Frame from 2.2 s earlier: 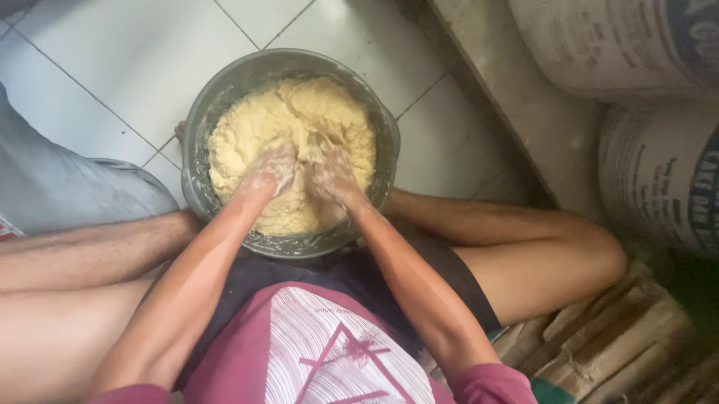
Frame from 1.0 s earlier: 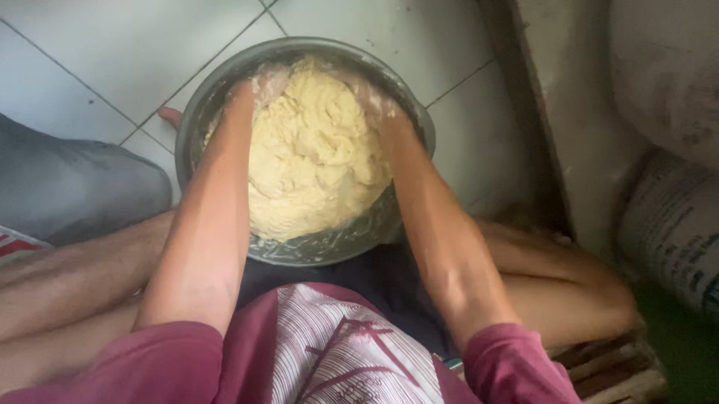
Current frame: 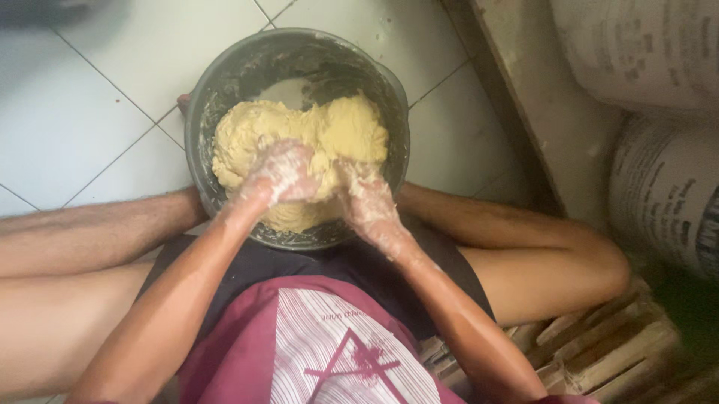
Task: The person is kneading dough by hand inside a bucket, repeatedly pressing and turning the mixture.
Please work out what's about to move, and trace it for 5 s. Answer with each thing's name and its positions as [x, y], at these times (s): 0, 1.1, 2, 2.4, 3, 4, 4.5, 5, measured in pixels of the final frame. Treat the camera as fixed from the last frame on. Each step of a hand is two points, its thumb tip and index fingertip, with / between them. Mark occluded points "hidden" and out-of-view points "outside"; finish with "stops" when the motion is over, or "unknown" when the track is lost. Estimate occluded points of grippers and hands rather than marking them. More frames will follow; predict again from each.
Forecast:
pale yellow dough: [301, 157] [295, 148] [284, 153] [301, 142] [284, 148] [282, 149] [280, 137] [292, 150]
left hand: [314, 174]/[307, 151] [287, 145]/[287, 125] [289, 147]/[292, 131] [285, 165]/[288, 147] [306, 175]/[304, 171] [292, 201]/[292, 183] [299, 116]/[296, 93] [300, 76]/[294, 64]
right hand: [338, 189]/[335, 157] [310, 145]/[306, 136] [310, 183]/[312, 182] [305, 156]/[307, 156] [310, 172]/[309, 165] [308, 155]/[304, 141] [329, 154]/[344, 130] [339, 96]/[362, 73]

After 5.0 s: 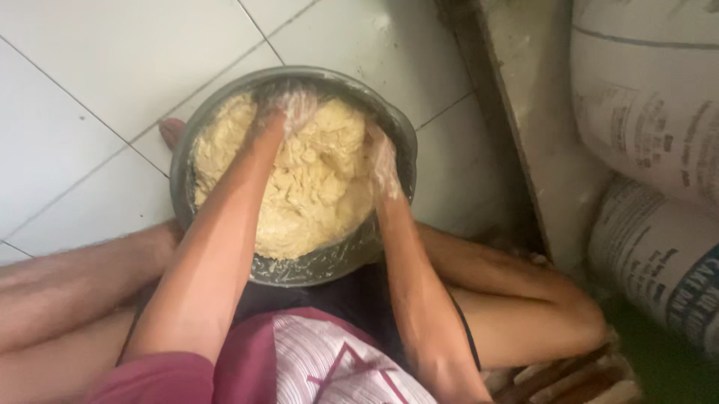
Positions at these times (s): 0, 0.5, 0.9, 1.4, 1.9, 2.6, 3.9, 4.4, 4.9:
pale yellow dough: [294, 175] [302, 180] [307, 178] [307, 179] [292, 186] [282, 162] [295, 196] [295, 182] [300, 184]
left hand: [307, 99]/[300, 84] [251, 107]/[247, 104] [298, 141]/[291, 139] [316, 212]/[313, 201] [293, 184]/[297, 166] [307, 147]/[301, 130] [274, 157]/[268, 154] [301, 151]/[295, 151] [293, 149]/[291, 148]
right hand: [350, 128]/[373, 105] [329, 111]/[337, 82] [330, 123]/[333, 94] [343, 208]/[347, 184] [313, 194]/[310, 176] [321, 211]/[319, 190] [293, 190]/[295, 181] [308, 232]/[302, 211] [281, 202]/[288, 195]

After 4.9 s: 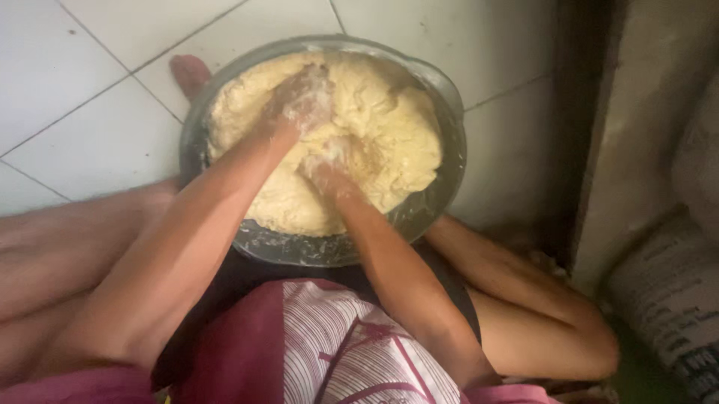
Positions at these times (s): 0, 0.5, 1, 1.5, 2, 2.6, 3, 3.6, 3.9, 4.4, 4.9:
pale yellow dough: [326, 141] [321, 135] [313, 152] [311, 134] [331, 134] [317, 132] [325, 134] [337, 145] [331, 134] [310, 106] [306, 104]
gray plastic bucket: [322, 150] [322, 150] [322, 150] [322, 150] [322, 150] [322, 150] [322, 150] [340, 130] [317, 119] stops
left hand: [327, 100]/[324, 97] [311, 155]/[309, 147] [314, 161]/[315, 152] [306, 201]/[310, 188] [333, 99]/[327, 68] [322, 61]/[314, 46] [337, 53]/[331, 40] [341, 143]/[341, 125] [331, 208]/[329, 191] [308, 166]/[306, 155] [315, 128]/[313, 120]
right hand: [300, 157]/[310, 150] [328, 150]/[330, 137] [357, 149]/[360, 147] [324, 101]/[335, 87] [343, 148]/[359, 114] [372, 85]/[398, 78] [364, 79]/[378, 79] [364, 179]/[390, 137] [345, 204]/[350, 179] [310, 152]/[314, 137] [314, 131]/[318, 112]

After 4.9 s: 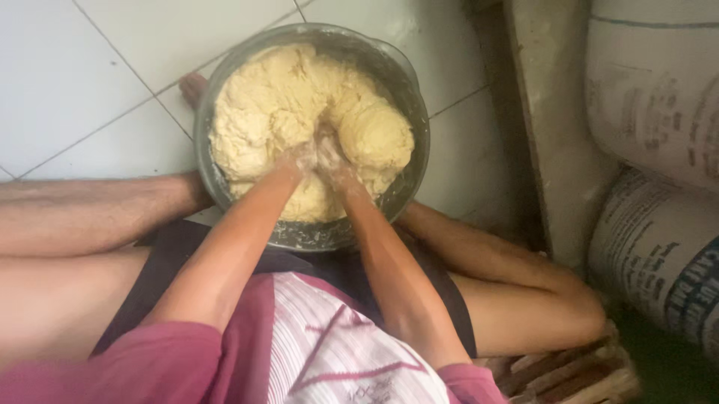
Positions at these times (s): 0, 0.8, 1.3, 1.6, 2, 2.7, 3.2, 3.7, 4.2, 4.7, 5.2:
pale yellow dough: [308, 130] [324, 138] [326, 140] [331, 137] [343, 155] [317, 141] [316, 135] [311, 127] [320, 151] [318, 130] [317, 124]
gray plastic bucket: [311, 137] [311, 137] [331, 137] [327, 130] [339, 135] [316, 136] [316, 136] [316, 136] [316, 136] [313, 137] [321, 127]
left hand: [318, 150]/[316, 145] [363, 100]/[360, 89] [331, 76]/[327, 84] [326, 76]/[322, 90] [350, 148]/[336, 153] [319, 168]/[318, 170] [305, 133]/[305, 136] [309, 154]/[307, 155] [328, 85]/[321, 79] [317, 55]/[319, 62] [305, 59]/[308, 62]
right hand: [317, 152]/[319, 137] [402, 160]/[395, 147] [383, 51]/[370, 61] [356, 65]/[362, 62] [366, 192]/[380, 146] [330, 178]/[334, 180] [315, 150]/[316, 145] [313, 156]/[313, 145] [391, 146]/[393, 146] [381, 69]/[363, 71] [353, 62]/[355, 48]

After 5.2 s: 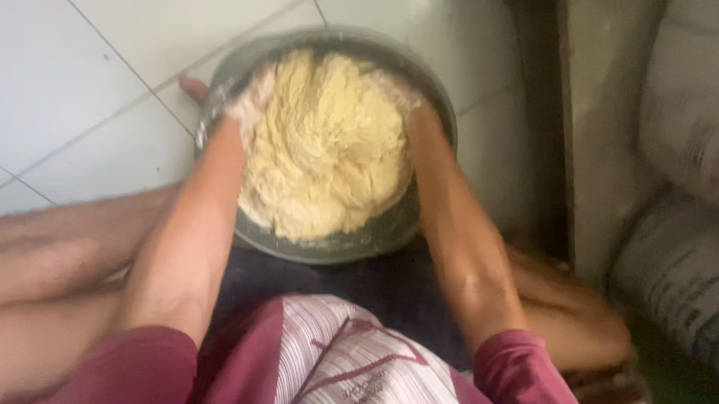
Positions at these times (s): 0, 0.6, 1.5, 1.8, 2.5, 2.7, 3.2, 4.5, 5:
pale yellow dough: [324, 146] [341, 174] [309, 153] [306, 157] [321, 144] [330, 157] [322, 155] [330, 166] [326, 159]
left hand: [312, 80]/[314, 80] [332, 191]/[327, 177] [307, 167]/[312, 155] [295, 137]/[296, 129] [320, 180]/[318, 175] [322, 189]/[319, 183] [362, 104]/[364, 75] [344, 173]/[348, 131] [319, 214]/[319, 206]
right hand: [363, 81]/[364, 63] [385, 189]/[389, 167] [332, 185]/[330, 175] [319, 160]/[320, 149] [330, 187]/[334, 167] [358, 214]/[366, 192] [393, 174]/[411, 168] [374, 198]/[382, 161] [335, 225]/[336, 222]

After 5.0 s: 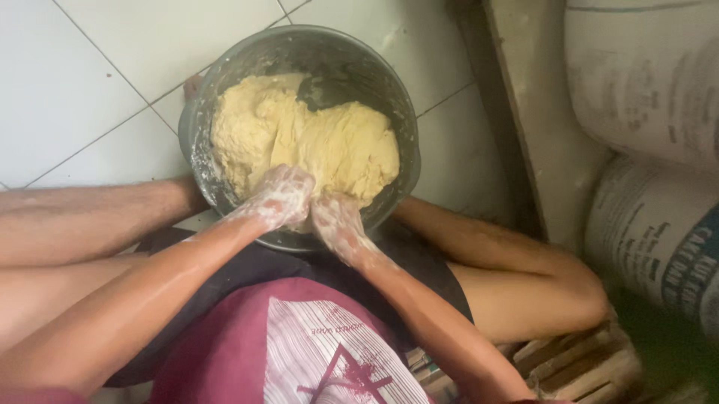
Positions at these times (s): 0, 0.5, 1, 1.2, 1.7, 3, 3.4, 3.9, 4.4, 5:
pale yellow dough: [306, 146] [298, 150] [305, 133] [306, 134] [301, 137] [304, 151] [279, 155] [288, 154] [302, 142] [291, 148]
gray plastic bucket: [300, 138] [300, 138] [300, 138] [300, 138] [300, 138] [309, 149] [273, 157] [284, 157] [306, 138] [285, 145]
left hand: [301, 198]/[301, 191] [284, 160]/[286, 157] [293, 154]/[294, 153] [295, 168]/[294, 166] [313, 122]/[316, 103] [313, 158]/[309, 144] [301, 179]/[295, 174] [295, 177]/[289, 180] [300, 179]/[294, 152] [307, 184]/[300, 181]
right hand: [319, 212]/[320, 210] [298, 176]/[295, 169] [296, 162]/[294, 153] [305, 171]/[301, 160] [352, 189]/[358, 173] [315, 92]/[309, 96] [304, 124]/[304, 125] [290, 191]/[294, 172] [290, 148]/[294, 139] [312, 181]/[312, 182]

